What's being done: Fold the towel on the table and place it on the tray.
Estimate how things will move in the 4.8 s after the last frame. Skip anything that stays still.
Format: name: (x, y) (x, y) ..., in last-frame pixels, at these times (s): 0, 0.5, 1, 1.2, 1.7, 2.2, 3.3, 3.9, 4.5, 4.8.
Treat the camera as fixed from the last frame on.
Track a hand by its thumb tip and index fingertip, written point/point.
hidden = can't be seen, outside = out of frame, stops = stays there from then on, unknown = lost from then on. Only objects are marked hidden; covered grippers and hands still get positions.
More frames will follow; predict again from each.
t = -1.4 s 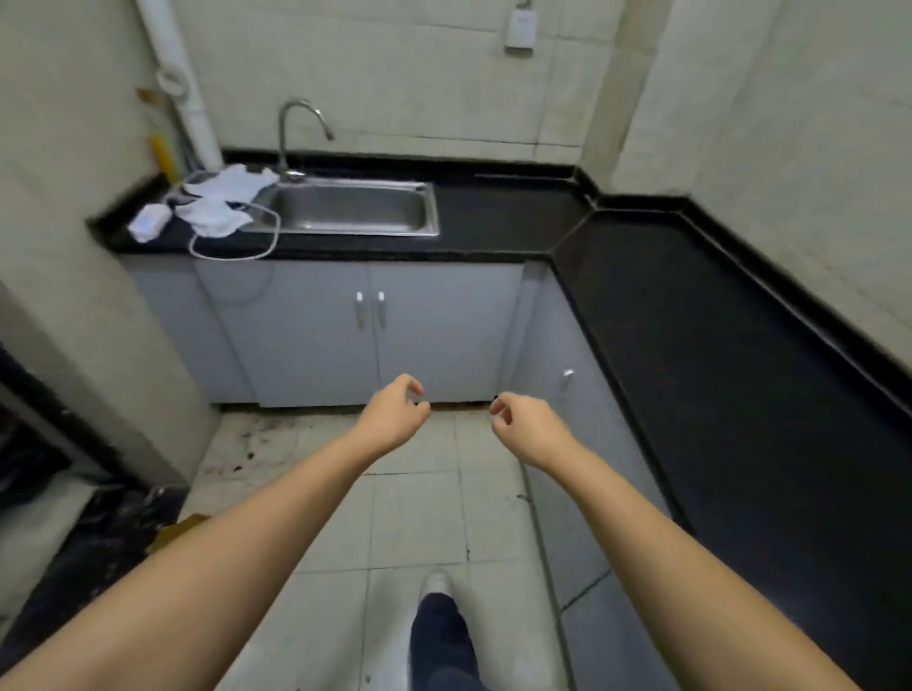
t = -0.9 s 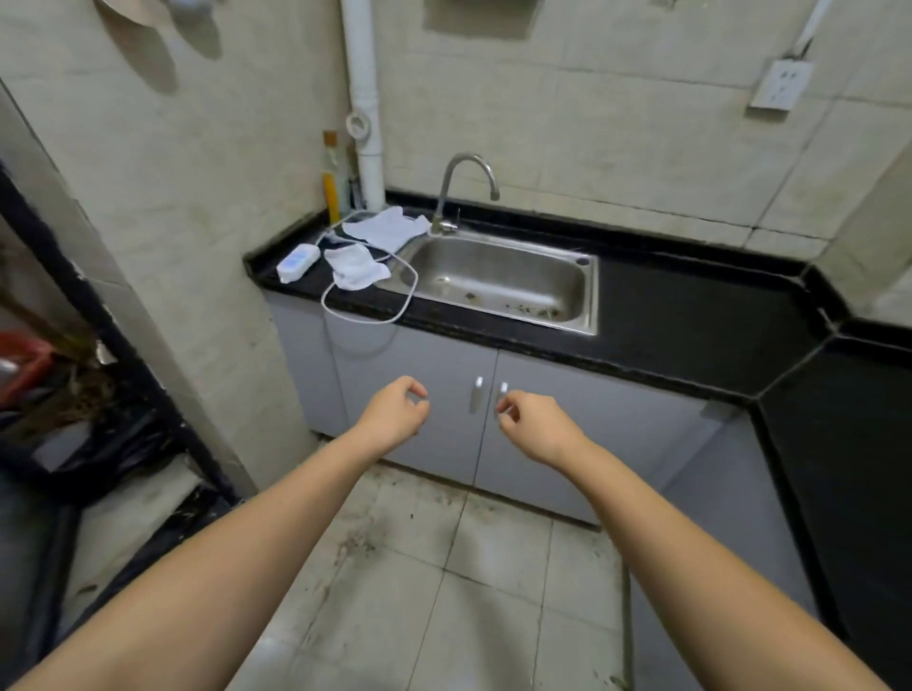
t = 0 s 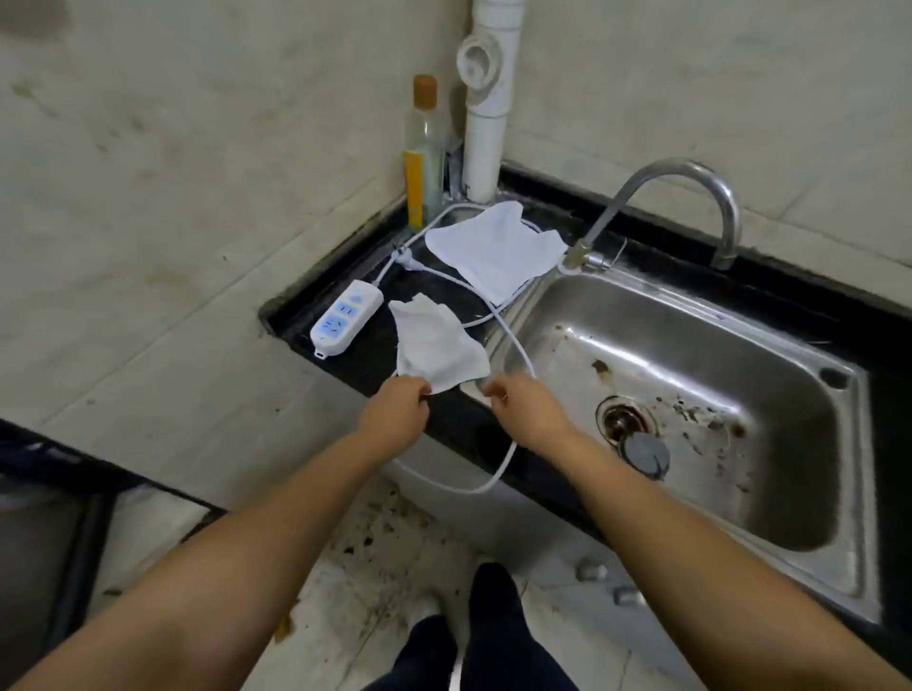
white towel: (436, 345) (434, 342) (478, 348) (601, 350) outside outside outside outside outside outside
left hand: (420, 401)/(429, 397) (425, 377)/(424, 377) (482, 315)/(479, 311) (544, 305)/(542, 317) outside outside outside/(902, 528) outside outside outside
right hand: (498, 396)/(486, 399) (480, 359)/(482, 358) (542, 308)/(530, 301) (710, 292)/(698, 300) outside outside outside outside outside outside

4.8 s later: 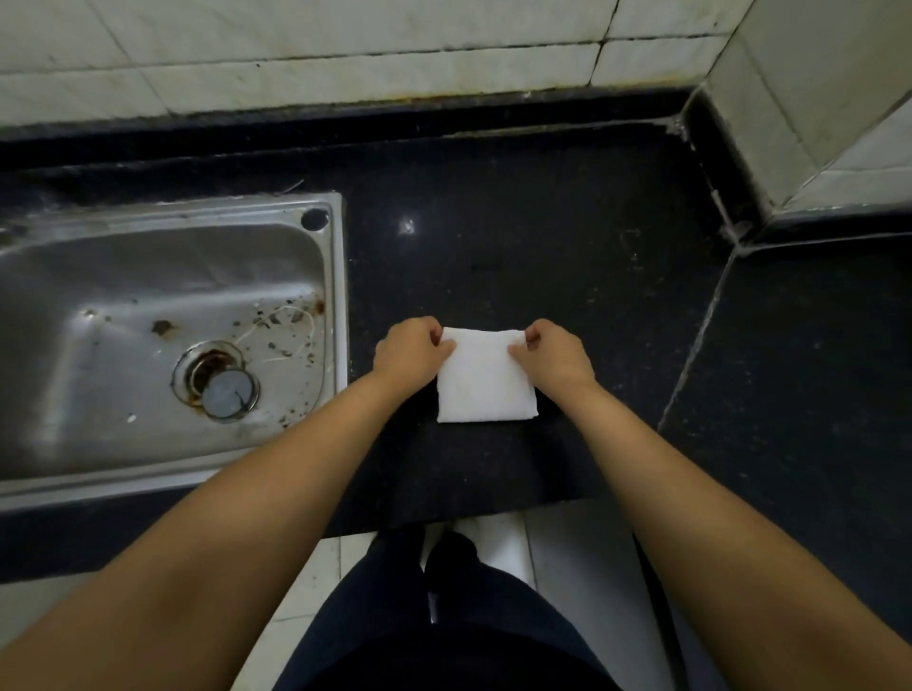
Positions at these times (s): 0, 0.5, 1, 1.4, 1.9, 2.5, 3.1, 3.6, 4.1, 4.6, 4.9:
white towel: (484, 376) (487, 377) (572, 475) outside hidden hidden hidden hidden hidden hidden hidden
left hand: (451, 338)/(438, 349) (456, 359)/(452, 348) (544, 443)/(550, 383) outside unknown
right hand: (515, 341)/(522, 342) (518, 359)/(525, 354) (603, 500)/(604, 497) outside unknown

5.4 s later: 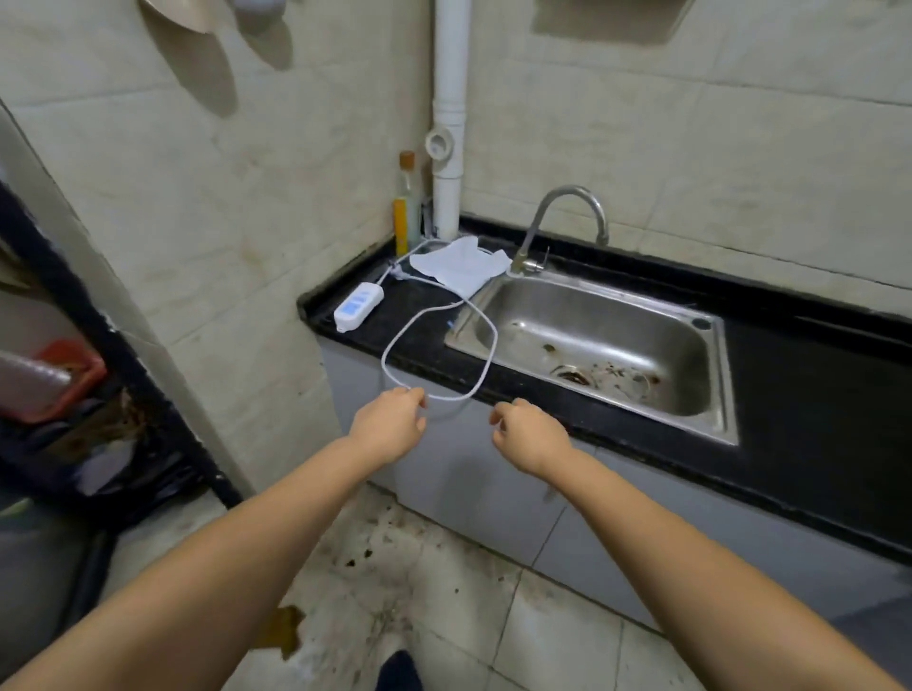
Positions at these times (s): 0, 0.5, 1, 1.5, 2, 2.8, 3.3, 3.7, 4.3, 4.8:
white towel: (462, 265) (462, 265) (461, 257) (462, 242) (560, 307) outside (904, 482) (891, 483) (885, 463) outside
left hand: (420, 413)/(422, 401) (424, 296)/(427, 297) (429, 279)/(437, 278) (445, 253)/(441, 251) (514, 254)/(514, 262) (883, 343)/(895, 349) (838, 434)/(826, 442) (826, 423)/(812, 420) (830, 434)/(814, 429) outside
right hand: (498, 427)/(494, 420) (474, 311)/(474, 318) (458, 289)/(460, 285) (480, 244)/(479, 241) (607, 268)/(603, 263) outside outside outside (857, 407)/(855, 409) outside

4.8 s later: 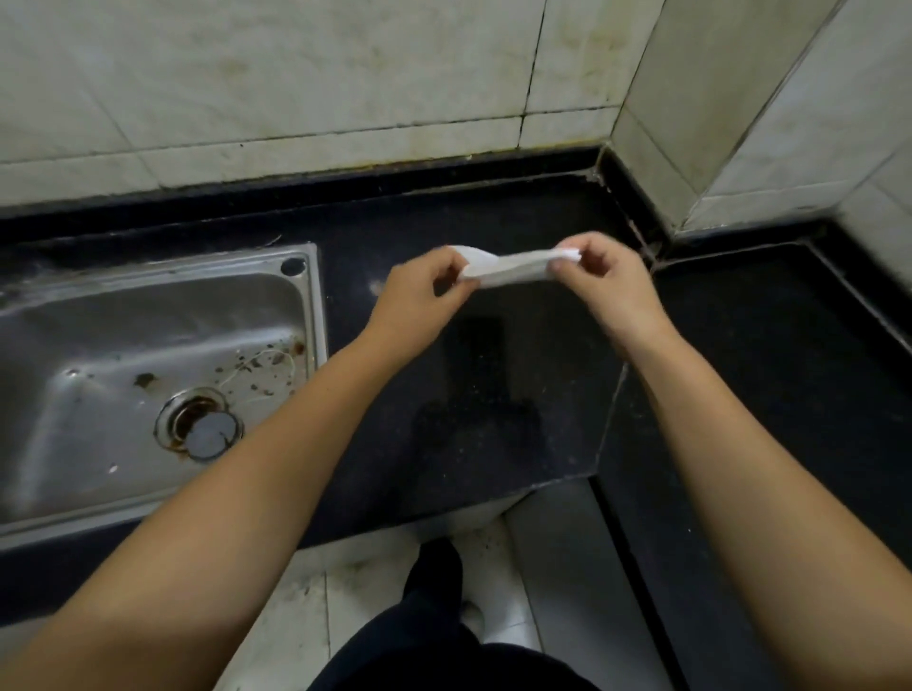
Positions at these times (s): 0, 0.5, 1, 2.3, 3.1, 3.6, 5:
white towel: (512, 265) (492, 387) (486, 377) outside hidden hidden hidden
left hand: (470, 279)/(467, 283) (460, 382)/(454, 393) (454, 343)/(442, 340) outside unknown
right hand: (550, 266)/(550, 257) (527, 384)/(524, 382) (512, 352)/(526, 336) outside unknown

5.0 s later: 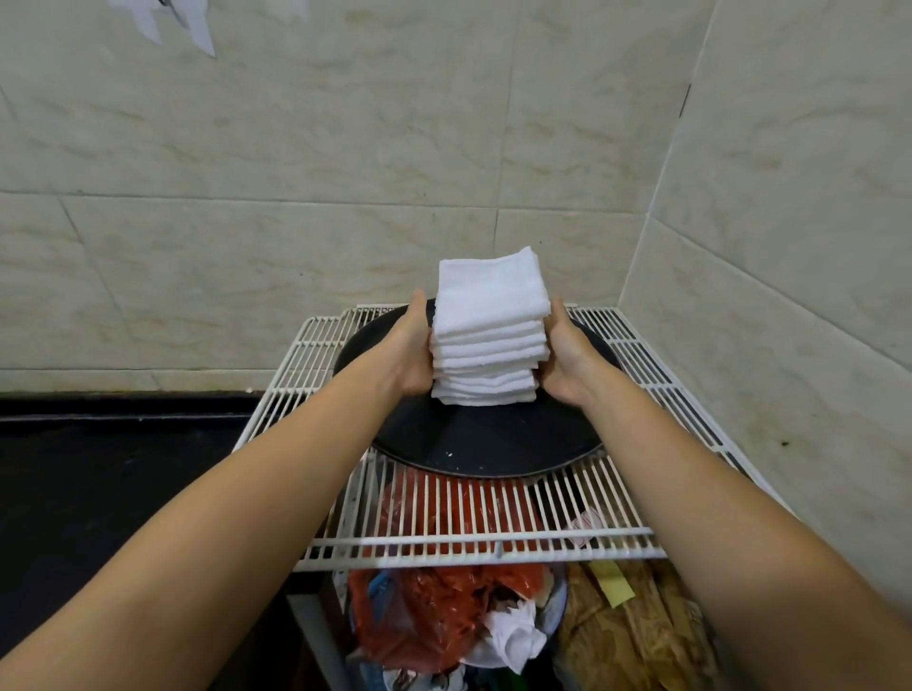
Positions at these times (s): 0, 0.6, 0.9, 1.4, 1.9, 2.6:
left hand: (422, 290)/(487, 330) (433, 294)/(490, 333) (433, 267)/(473, 310) (475, 280)/(500, 312) (461, 266)/(505, 300) (464, 279)/(499, 313)
right hand: (547, 294)/(501, 316) (552, 296)/(509, 316) (581, 341)/(566, 353) (554, 354)/(583, 380) (559, 332)/(583, 355) (533, 286)/(501, 316)

